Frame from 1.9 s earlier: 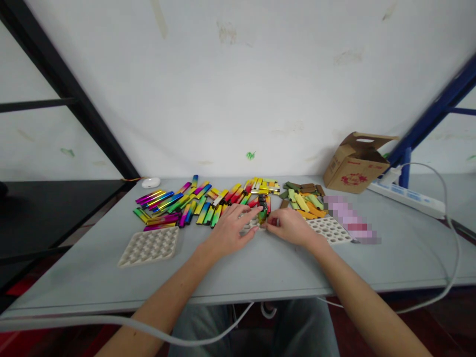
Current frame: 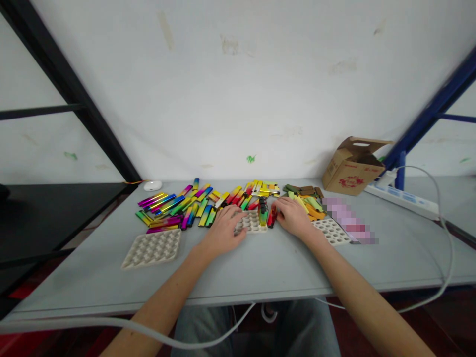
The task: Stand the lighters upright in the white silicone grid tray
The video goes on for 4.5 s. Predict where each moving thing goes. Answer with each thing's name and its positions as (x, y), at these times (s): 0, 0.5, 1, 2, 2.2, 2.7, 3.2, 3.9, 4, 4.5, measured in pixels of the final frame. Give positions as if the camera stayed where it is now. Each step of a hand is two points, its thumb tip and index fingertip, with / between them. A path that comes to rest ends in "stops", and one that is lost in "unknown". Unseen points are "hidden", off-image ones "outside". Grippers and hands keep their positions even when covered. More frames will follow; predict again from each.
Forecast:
red and gold lighter: (272, 217) (273, 220) (280, 212) (288, 190) (287, 192) (288, 196) (288, 197) (284, 198) stops
right hand: (280, 213)/(271, 210) (279, 216)/(271, 215) (284, 209)/(276, 208) (284, 196)/(282, 190) (289, 186)/(282, 193) (286, 186)/(291, 201) (284, 188)/(288, 201) (280, 192)/(283, 203) (279, 191)/(282, 203) (284, 189)/(282, 201)

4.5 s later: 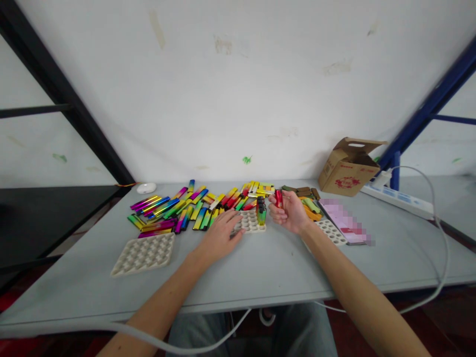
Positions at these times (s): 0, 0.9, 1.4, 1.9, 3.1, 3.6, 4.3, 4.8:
red and gold lighter: (279, 199) (281, 197) (288, 195) (254, 218) (251, 221) (252, 219) (288, 199) (283, 200)
left hand: (242, 229)/(245, 218) (242, 227)/(245, 220) (241, 224)/(245, 218) (241, 220)/(243, 218) (245, 219)/(244, 225) (244, 216)/(244, 217) (245, 233)/(247, 217) (246, 233)/(248, 219)
right hand: (279, 191)/(277, 202) (282, 186)/(283, 204) (289, 182)/(291, 204) (252, 228)/(252, 228) (244, 228)/(251, 231) (245, 227)/(252, 229) (286, 188)/(291, 204) (280, 193)/(283, 204)

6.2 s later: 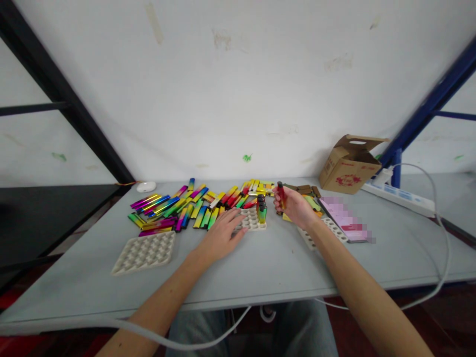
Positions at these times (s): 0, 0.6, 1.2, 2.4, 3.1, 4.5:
red and gold lighter: (282, 195) (272, 222) (265, 219) (265, 219) (265, 220) (270, 216)
left hand: (245, 230)/(247, 218) (243, 230)/(246, 217) (246, 230)/(250, 214) (256, 232)/(265, 212) (254, 232)/(263, 211) (253, 226)/(255, 209)
right hand: (282, 189)/(275, 191) (273, 226)/(270, 220) (265, 221)/(266, 219) (264, 224)/(266, 225) (266, 224)/(267, 224) (283, 195)/(272, 192)

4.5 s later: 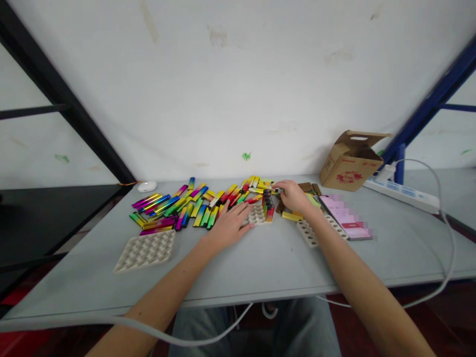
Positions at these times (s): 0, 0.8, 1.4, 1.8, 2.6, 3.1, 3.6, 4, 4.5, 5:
gold and white lighter: (276, 190) (277, 182) (282, 178) (286, 181) (286, 185) (282, 186) (279, 186) (280, 186) (281, 176) (246, 197)
left hand: (253, 224)/(255, 207) (250, 227)/(252, 210) (249, 227)/(252, 210) (250, 227)/(252, 210) (250, 227)/(252, 211) (250, 227)/(252, 211) (249, 227)/(251, 211) (250, 227)/(252, 211) (249, 224)/(250, 209) (246, 208)/(246, 199)
right hand: (283, 193)/(272, 190) (272, 186)/(275, 175) (283, 169)/(277, 170) (288, 165)/(284, 185) (284, 174)/(286, 187) (279, 179)/(281, 189) (276, 184)/(278, 190) (279, 179)/(280, 191) (282, 170)/(277, 173) (245, 196)/(245, 194)

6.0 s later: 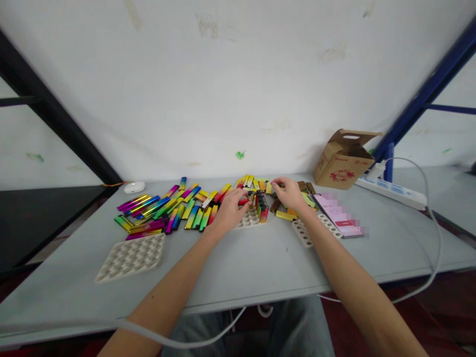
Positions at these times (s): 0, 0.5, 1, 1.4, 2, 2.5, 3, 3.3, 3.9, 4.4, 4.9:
gold and white lighter: (263, 185) (263, 185) (263, 185) (263, 185) (263, 185) (260, 185) (255, 190) (264, 179) (272, 177) (272, 180) (268, 180)
left hand: (249, 202)/(250, 197) (249, 204)/(250, 202) (249, 201)/(251, 195) (248, 203)/(250, 201) (245, 213)/(245, 202) (238, 227)/(239, 210) (235, 230)/(236, 213) (235, 230)/(237, 213) (236, 229)/(237, 216) stops
right hand: (274, 183)/(271, 185) (271, 187)/(268, 188) (267, 201)/(261, 191) (267, 201)/(261, 191) (268, 201)/(261, 191) (256, 186)/(251, 185) (255, 194)/(252, 191) (261, 181)/(261, 180) (271, 176)/(271, 182) (273, 169)/(275, 185) (266, 173)/(269, 183)

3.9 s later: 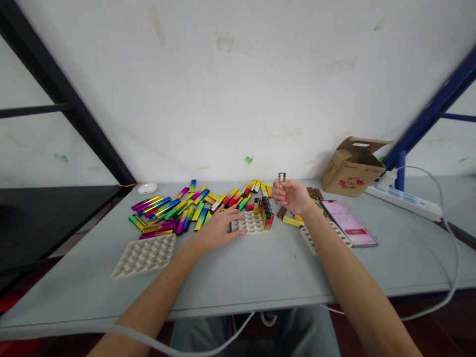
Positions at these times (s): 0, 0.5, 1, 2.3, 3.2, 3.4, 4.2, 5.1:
gold and white lighter: (282, 182) (282, 185) (277, 185) (278, 187) (284, 199) (285, 201) (287, 198) (276, 198)
left hand: (244, 232)/(245, 220) (245, 233)/(245, 220) (244, 232)/(245, 220) (244, 232)/(245, 220) (245, 232)/(245, 221) (245, 232)/(245, 221) (245, 232)/(245, 220) (270, 197)/(269, 194)
right hand: (280, 181)/(280, 188) (283, 174)/(285, 190) (276, 178)/(278, 188) (277, 181)/(278, 190) (281, 194)/(285, 206) (283, 198)/(286, 209) (287, 192)/(284, 206) (276, 196)/(273, 200)

